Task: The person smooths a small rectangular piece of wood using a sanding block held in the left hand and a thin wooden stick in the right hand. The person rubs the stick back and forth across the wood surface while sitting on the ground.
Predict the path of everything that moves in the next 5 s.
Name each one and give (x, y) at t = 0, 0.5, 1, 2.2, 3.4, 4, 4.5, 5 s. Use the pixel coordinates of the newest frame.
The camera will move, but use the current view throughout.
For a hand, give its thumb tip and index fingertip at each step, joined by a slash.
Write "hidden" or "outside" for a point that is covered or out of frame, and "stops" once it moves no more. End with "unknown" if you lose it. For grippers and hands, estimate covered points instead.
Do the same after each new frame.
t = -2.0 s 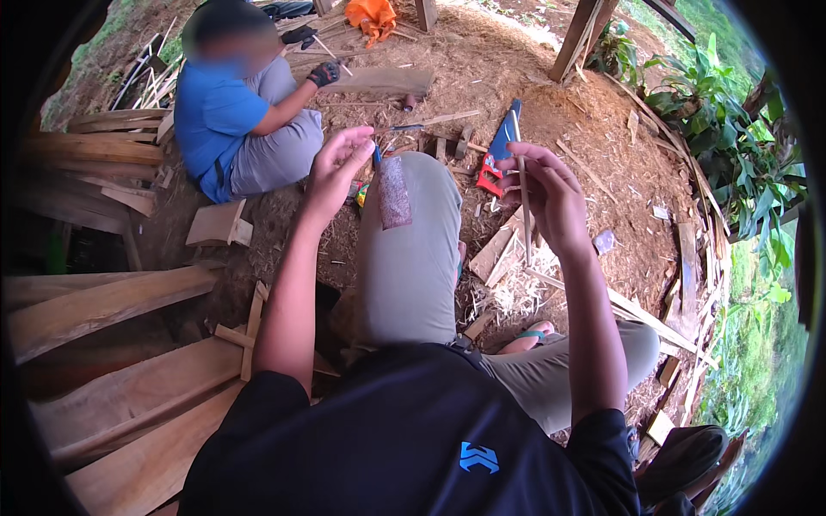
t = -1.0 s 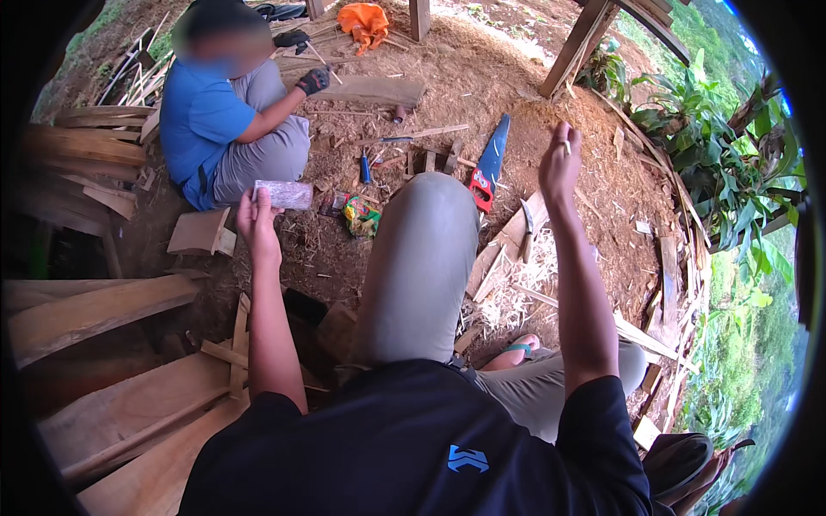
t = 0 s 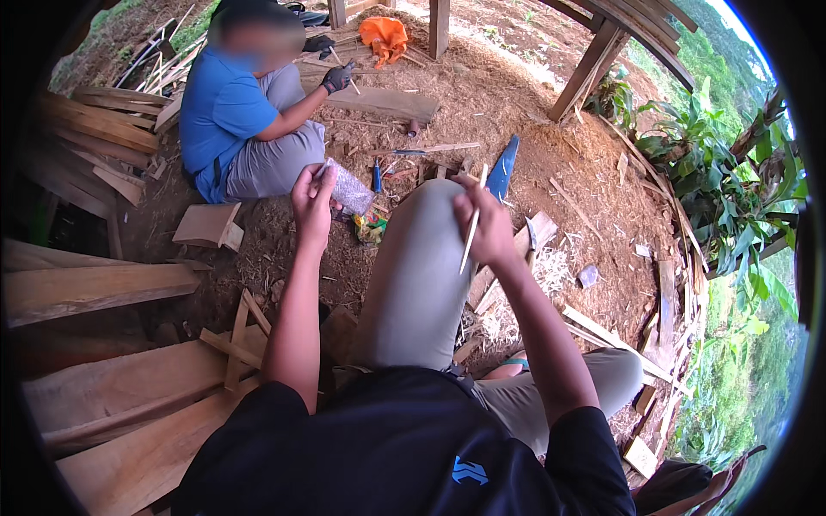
maroon sandpaper piece: (346, 188) (461, 218) (491, 269) stops
thin wooden stick: (474, 219) (594, 215) (573, 248) (571, 258) (563, 272) (547, 292) (541, 303) (557, 281)
left hand: (332, 169)/(334, 171) (477, 186)/(469, 186) (506, 253)/(503, 231) (497, 282)/(509, 243) (494, 288)/(508, 243) (492, 291)/(505, 241) stops
right hand: (458, 197)/(464, 199) (576, 193)/(566, 208) (533, 239)/(546, 248) (528, 243)/(538, 251) (517, 252)/(541, 269) (519, 254)/(538, 274) (508, 279)/(528, 284) (515, 277)/(527, 278)

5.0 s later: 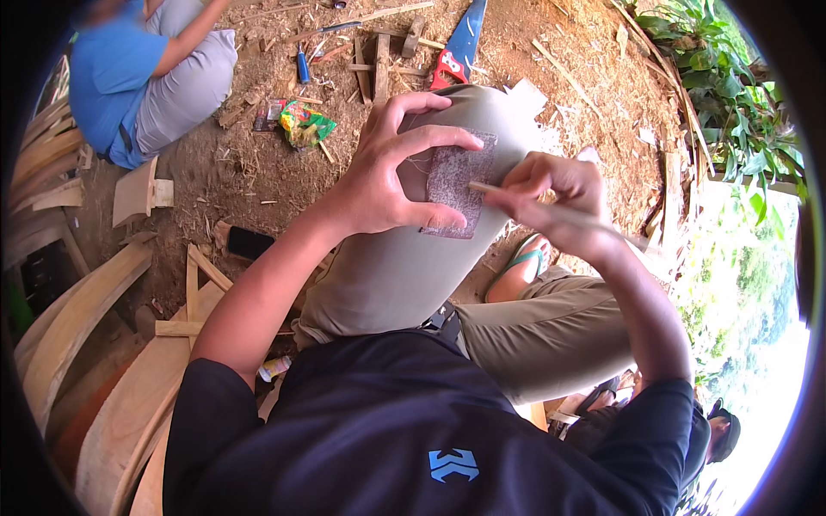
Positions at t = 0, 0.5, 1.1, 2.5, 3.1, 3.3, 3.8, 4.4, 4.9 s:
maroon sandpaper piece: (457, 184) (452, 184) (449, 183) (441, 181) (438, 168) (440, 166) (438, 159) (534, 89) (560, 58)
thin wooden stick: (563, 213) (568, 223) (534, 265) (537, 264) (555, 286) (631, 201) (645, 103) (636, 57) (559, 54)
left hand: (454, 223)/(468, 147) (453, 222)/(465, 146) (450, 222)/(461, 147) (444, 227)/(449, 142) (442, 220)/(440, 128) (441, 208)/(440, 124) (446, 115)/(452, 57) (590, 88)/(617, 42) outside
right hand: (494, 202)/(514, 203) (500, 211)/(520, 211) (479, 230)/(503, 233) (475, 222)/(504, 235) (480, 257)/(515, 264) (579, 167)/(534, 183) (602, 99)/(576, 108) (594, 97)/(586, 86) (568, 85)/(568, 85)

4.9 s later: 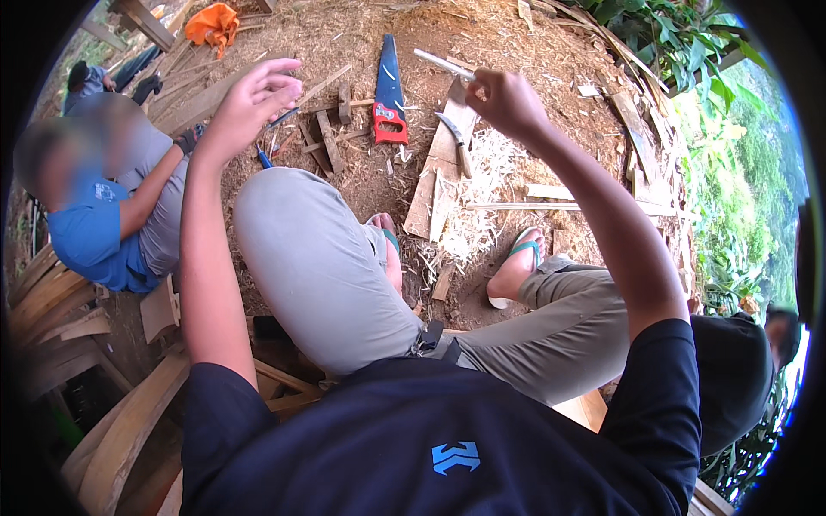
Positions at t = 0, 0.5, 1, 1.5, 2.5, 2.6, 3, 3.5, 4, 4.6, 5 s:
maroon sandpaper piece: (452, 70) (425, 133) (434, 40) (506, 28) (476, 58) (522, 22) (471, 66) (395, 76) (427, 179) (432, 149) (434, 153)
thin wooden stick: (449, 66) (428, 134) (440, 36) (531, 21) (495, 46) (543, 27) (516, 58) (446, 35) (469, 166) (468, 82) (469, 125)
left hand: (300, 85)/(301, 64) (286, 131)/(291, 124) (290, 128)/(294, 126) (295, 126)/(298, 127) (303, 118)/(303, 120) (301, 113)/(300, 116) (311, 97)/(316, 94) (376, 73)/(378, 75) (423, 182)/(420, 181) (429, 156)/(428, 159) (429, 165)/(425, 171)
right hand: (469, 88)/(471, 88) (452, 131)/(447, 131) (458, 41)/(456, 40) (529, 36)/(532, 43) (499, 59)/(502, 64) (518, 46)/(520, 48) (496, 72)/(494, 73) (442, 66)/(438, 71) (481, 184)/(484, 185) (485, 135)/(487, 127) (476, 177)/(477, 172)

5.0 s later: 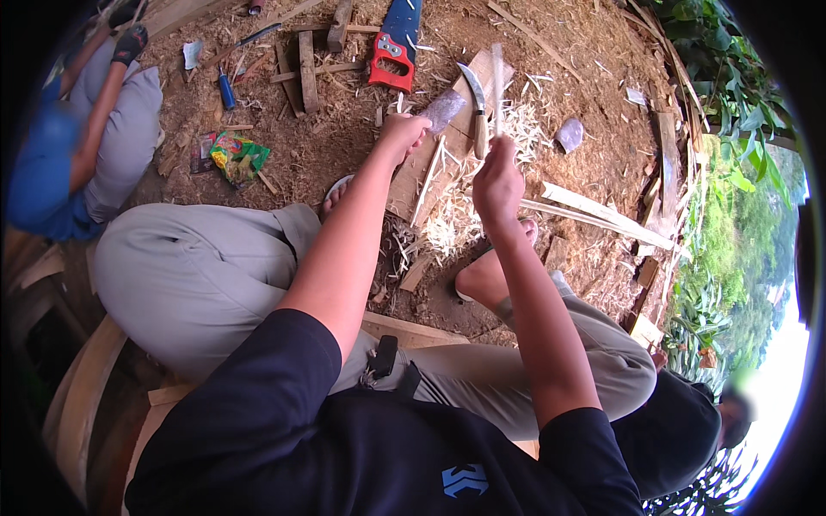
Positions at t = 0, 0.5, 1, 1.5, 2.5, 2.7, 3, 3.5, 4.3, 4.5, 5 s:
maroon sandpaper piece: (440, 111) (446, 111) (447, 113) (448, 117) (449, 109) (502, 84) outside (116, 15) (257, 320) (258, 308) (263, 312)
thin wooden stick: (498, 93) (460, 130) (462, 127) (488, 126) (528, 100) (608, 88) (702, 48) hidden (562, 153) (557, 186) (602, 131)
left hand: (430, 124)/(423, 131) (432, 125)/(423, 131) (435, 127)/(427, 132) (440, 127)/(433, 133) (442, 108)/(437, 116) (483, 63)/(478, 71) outside outside (223, 172)/(247, 147) (209, 156)/(228, 95) (536, 70)/(492, 67)
right hand: (488, 160)/(491, 154) (482, 162)/(483, 165) (486, 168)/(487, 166) (478, 174)/(479, 179) (526, 152)/(520, 154) (597, 144)/(587, 141) (693, 120)/(684, 134) (656, 31)/(607, 9) (571, 158)/(580, 146) (593, 107)/(540, 139) (708, 86)/(660, 54)

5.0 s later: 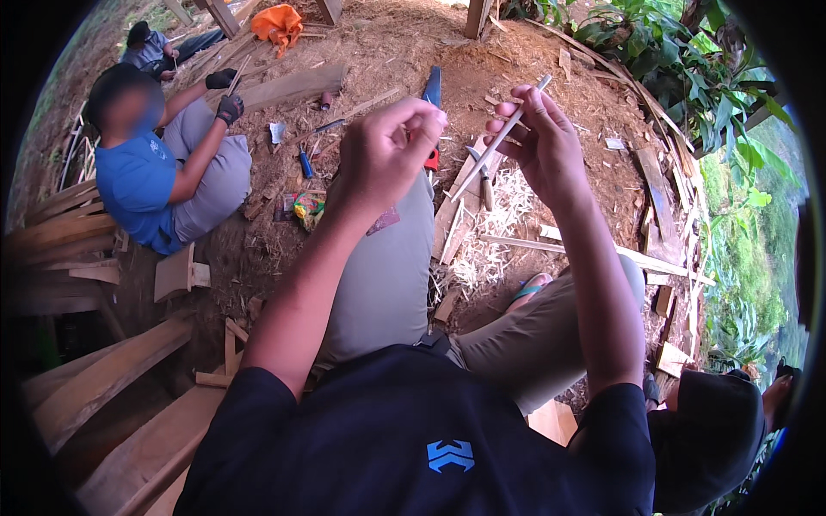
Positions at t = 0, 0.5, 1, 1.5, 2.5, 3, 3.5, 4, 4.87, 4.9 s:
thin wooden stick: (498, 138) (558, 124) (535, 116) (544, 122) (439, 128) (431, 102) (464, 146) (459, 185) (450, 227) (447, 233)
left hand: (441, 117)/(439, 123) (524, 159)/(520, 182) (526, 163)/(523, 194) (468, 124)/(470, 138) (411, 123)/(411, 109) (378, 113)/(373, 104) (362, 156)/(355, 137) (392, 215)/(379, 167) (388, 235)/(375, 167) (388, 235)/(375, 166)
right hand: (538, 93)/(514, 94) (594, 90)/(570, 82) (546, 99)/(516, 86) (547, 103)/(524, 89) (450, 149)/(434, 135) (471, 126)/(492, 120) (428, 144)/(435, 146) (410, 195)/(428, 193) (404, 210)/(418, 209) (403, 216)/(418, 216)

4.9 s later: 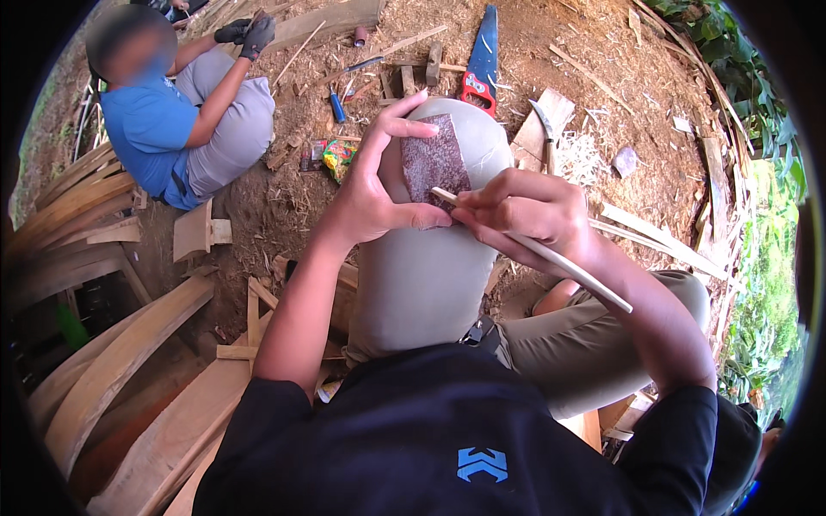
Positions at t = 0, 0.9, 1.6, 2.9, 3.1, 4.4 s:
thin wooden stick: (532, 244) (545, 188) (542, 182) (542, 174) (535, 207) (540, 174)
left hand: (447, 226)/(433, 130) (444, 217)/(429, 130) (450, 211)/(427, 129) stops
right hand: (473, 210)/(495, 213) (475, 172)/(496, 176) (469, 173)/(498, 185) (485, 169)/(507, 170) (479, 190)/(505, 193) (485, 166)/(505, 167)

